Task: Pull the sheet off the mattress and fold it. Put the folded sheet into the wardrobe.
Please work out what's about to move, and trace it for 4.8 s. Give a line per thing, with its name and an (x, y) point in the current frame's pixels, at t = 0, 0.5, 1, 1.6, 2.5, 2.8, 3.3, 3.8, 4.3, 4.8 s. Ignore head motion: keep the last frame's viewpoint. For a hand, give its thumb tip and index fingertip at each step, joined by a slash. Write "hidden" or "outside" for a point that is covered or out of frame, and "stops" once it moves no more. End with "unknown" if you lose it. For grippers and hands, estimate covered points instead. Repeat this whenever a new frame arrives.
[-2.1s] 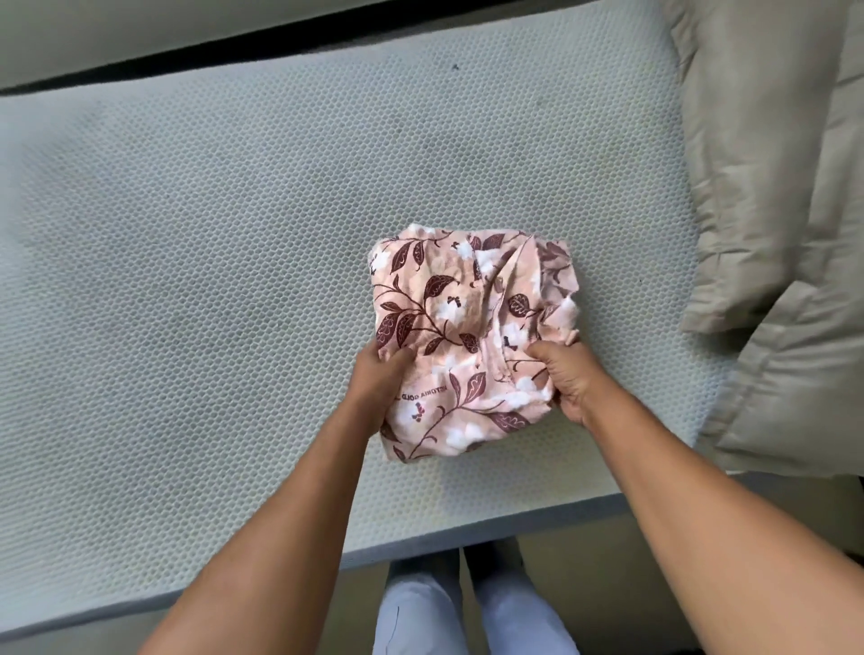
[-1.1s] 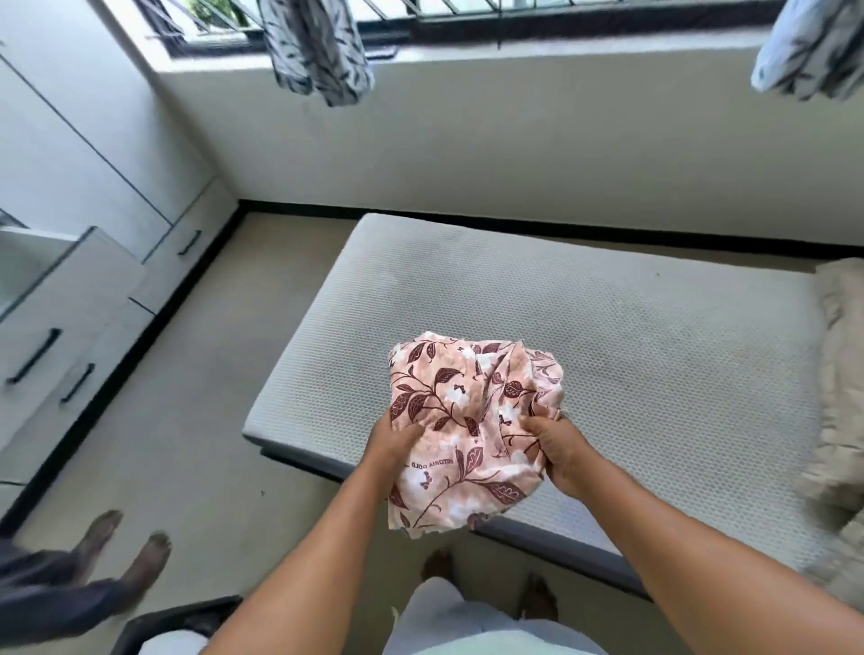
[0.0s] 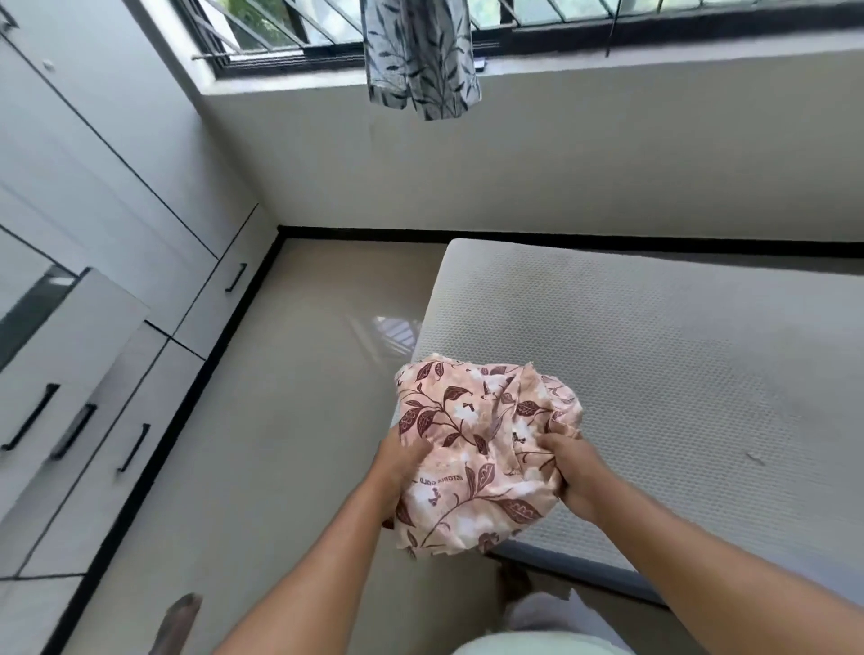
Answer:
pink floral sheet: (483, 452) (419, 375) (347, 330) (383, 300) (490, 272) (487, 266) (448, 219) stops
grey wardrobe door with black handle: (81, 203) (81, 203) (81, 203) (81, 203) (81, 203) (81, 203) (81, 203) (81, 203) (81, 203) outside
grey wardrobe door with black handle and keyhole: (142, 115) (142, 115) (142, 115) (142, 115) (142, 115) (142, 115) (142, 115) (142, 115) (142, 115) outside
left hand: (439, 441)/(430, 426) (384, 360)/(390, 349) (323, 311)/(336, 305) (371, 272)/(380, 266) (475, 248)/(489, 251) (460, 247)/(471, 246) (428, 203)/(441, 189) (251, 121)/(223, 104) outside outside
right hand: (538, 446)/(532, 438) (464, 383)/(461, 380) (378, 348)/(377, 344) (407, 329)/(403, 325) (465, 297)/(475, 298) (458, 284)/(469, 296) (434, 209)/(464, 213) (253, 103)/(275, 87) outside/(6, 3) outside

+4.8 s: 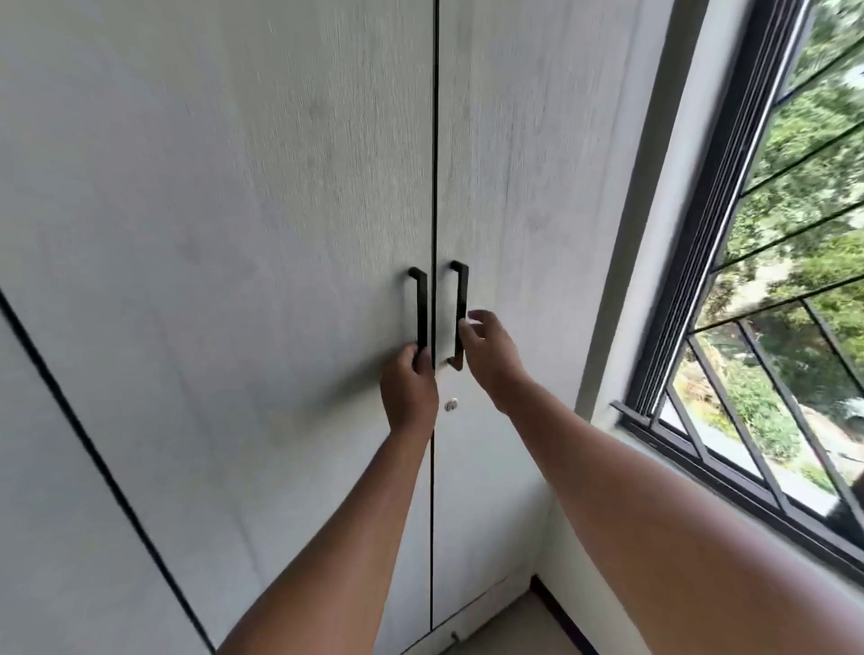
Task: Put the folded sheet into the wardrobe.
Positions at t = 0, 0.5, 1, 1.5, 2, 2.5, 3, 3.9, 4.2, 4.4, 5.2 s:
grey wardrobe door with black handle: (243, 311) (262, 337) (193, 408) outside (30, 583) stops
grey wardrobe door with black handle and keyhole: (527, 297) (530, 292) (585, 312) (623, 305) (670, 323) stops
left hand: (422, 351)/(426, 354) (452, 377)/(443, 383) (486, 544)/(430, 576) outside outside/(448, 625) outside/(498, 604) outside unknown
right hand: (464, 323)/(464, 323) (486, 346)/(500, 353) (711, 414)/(736, 384) (798, 450)/(851, 375) (708, 499)/(713, 419) (640, 645)/(639, 556) outside unknown

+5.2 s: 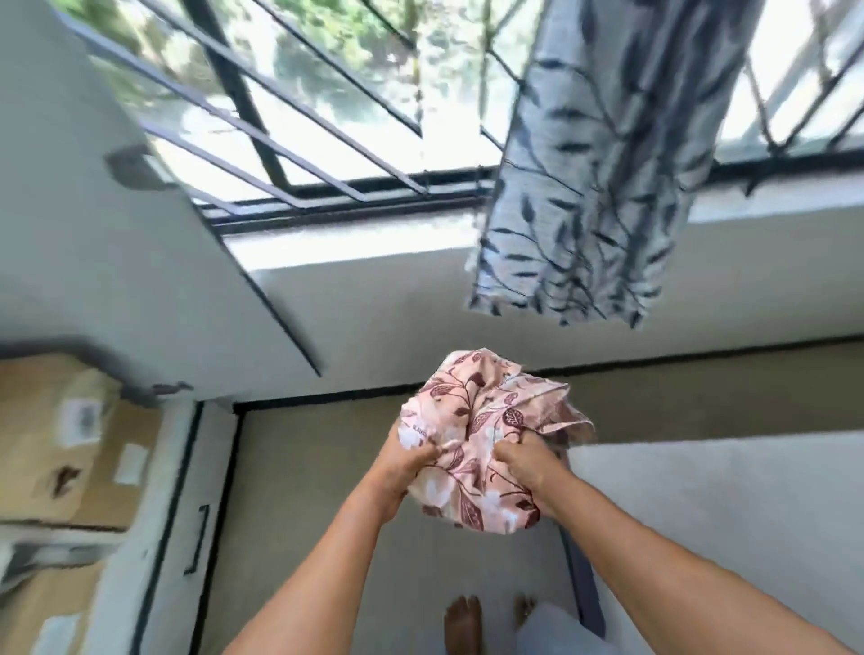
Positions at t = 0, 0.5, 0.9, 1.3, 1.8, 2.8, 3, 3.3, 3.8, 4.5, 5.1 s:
pink floral sheet: (486, 439) (306, 361) (84, 304) outside outside outside stops
left hand: (445, 460)/(444, 419) (292, 408)/(261, 391) (82, 371)/(23, 382) outside outside outside outside outside outside outside outside
right hand: (493, 455)/(492, 450) (319, 378)/(310, 378) (124, 325)/(107, 324) outside outside outside outside outside outside outside outside

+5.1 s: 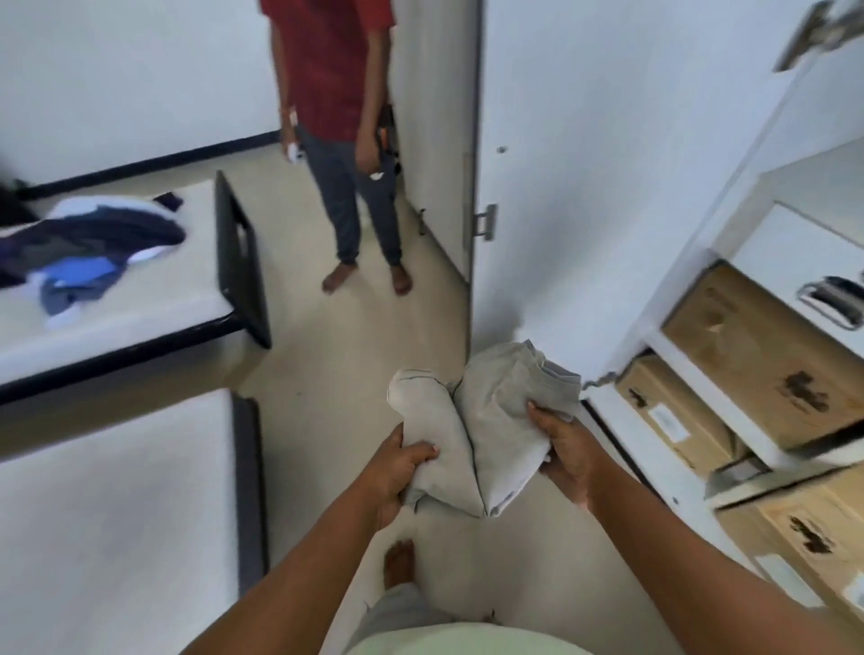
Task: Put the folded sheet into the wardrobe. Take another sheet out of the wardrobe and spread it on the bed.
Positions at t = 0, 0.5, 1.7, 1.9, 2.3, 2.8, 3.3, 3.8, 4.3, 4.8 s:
light grey sheet: (483, 425) (212, 511) outside outside stops
grey wardrobe door with black handle: (601, 176) (601, 176) (601, 176) (601, 176) (601, 176) (601, 176) (523, 103) (593, 87) (821, 35) outside
left hand: (439, 455)/(434, 426) (153, 565)/(142, 556) outside outside (99, 617)/(59, 632) (310, 454)/(304, 429) (431, 157)/(390, 130) (471, 166)/(482, 181) (851, 233)/(861, 182) outside
right hand: (529, 406)/(519, 403) (217, 466)/(219, 457) (110, 593)/(134, 564) (100, 597)/(106, 568) (100, 577)/(118, 529) (325, 445)/(368, 409) (453, 223)/(518, 193) (534, 210)/(612, 195) outside unknown

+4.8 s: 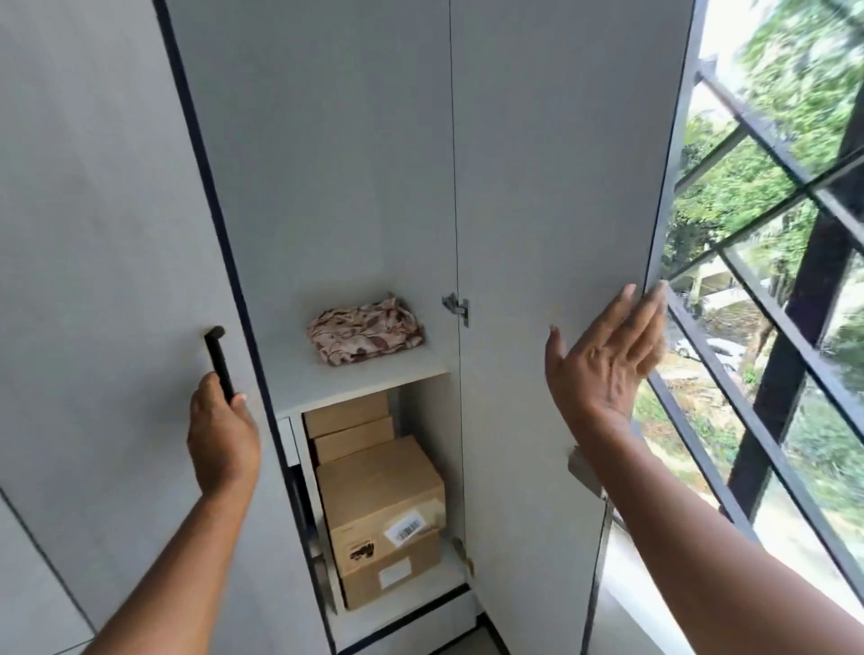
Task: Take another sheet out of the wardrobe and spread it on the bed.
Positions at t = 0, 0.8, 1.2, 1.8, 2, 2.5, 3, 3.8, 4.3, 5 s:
grey wardrobe door with black handle: (115, 324) (68, 338) (87, 333) (104, 333) (109, 327) (95, 332) (213, 445) hidden hidden hidden
grey wardrobe door with black handle and keyhole: (553, 297) (464, 285) (397, 289) (383, 286) (378, 282) (369, 296) (392, 362) hidden hidden hidden
left hand: (236, 401)/(216, 381) (233, 391)/(193, 328) (233, 380)/(225, 320) (247, 357)/(238, 301) (244, 348)/(242, 300) (253, 361)/(239, 300) (419, 584)/(411, 527) unknown
right hand: (563, 328)/(642, 296) (434, 352)/(461, 303) (318, 351)/(321, 314) (285, 335)/(289, 289) (283, 332)/(287, 281) (274, 340)/(284, 284) (431, 597)/(465, 550) unknown

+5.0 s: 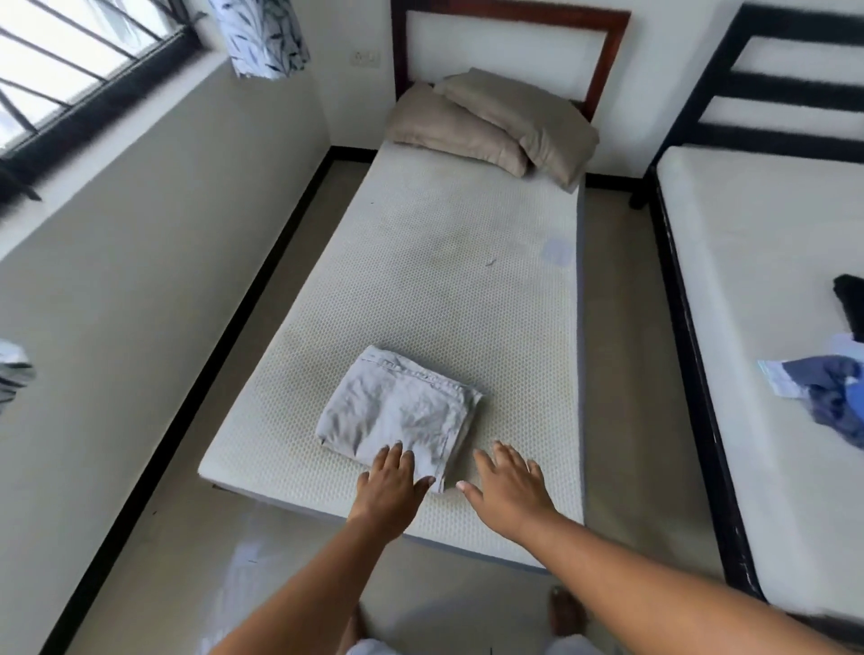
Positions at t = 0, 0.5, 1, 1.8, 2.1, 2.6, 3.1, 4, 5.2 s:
light grey sheet: (400, 412) (400, 412) (400, 412) (395, 412) (395, 420) (519, 380) (580, 360) (534, 228) (522, 167)
left hand: (431, 476)/(409, 454) (568, 480)/(520, 462) (523, 463)/(488, 468) (402, 425)/(399, 457) (404, 429)/(393, 467) (518, 345)/(512, 354) (616, 309)/(552, 319) (520, 225)/(534, 219) (509, 166)/(500, 175)
right hand: (462, 478)/(480, 445) (589, 472)/(588, 436) (565, 447)/(559, 412) (452, 431)/(458, 410) (465, 430)/(465, 407) (557, 384)/(524, 350) (567, 291)/(563, 323) (518, 96)/(518, 121) (526, 149)/(503, 142)

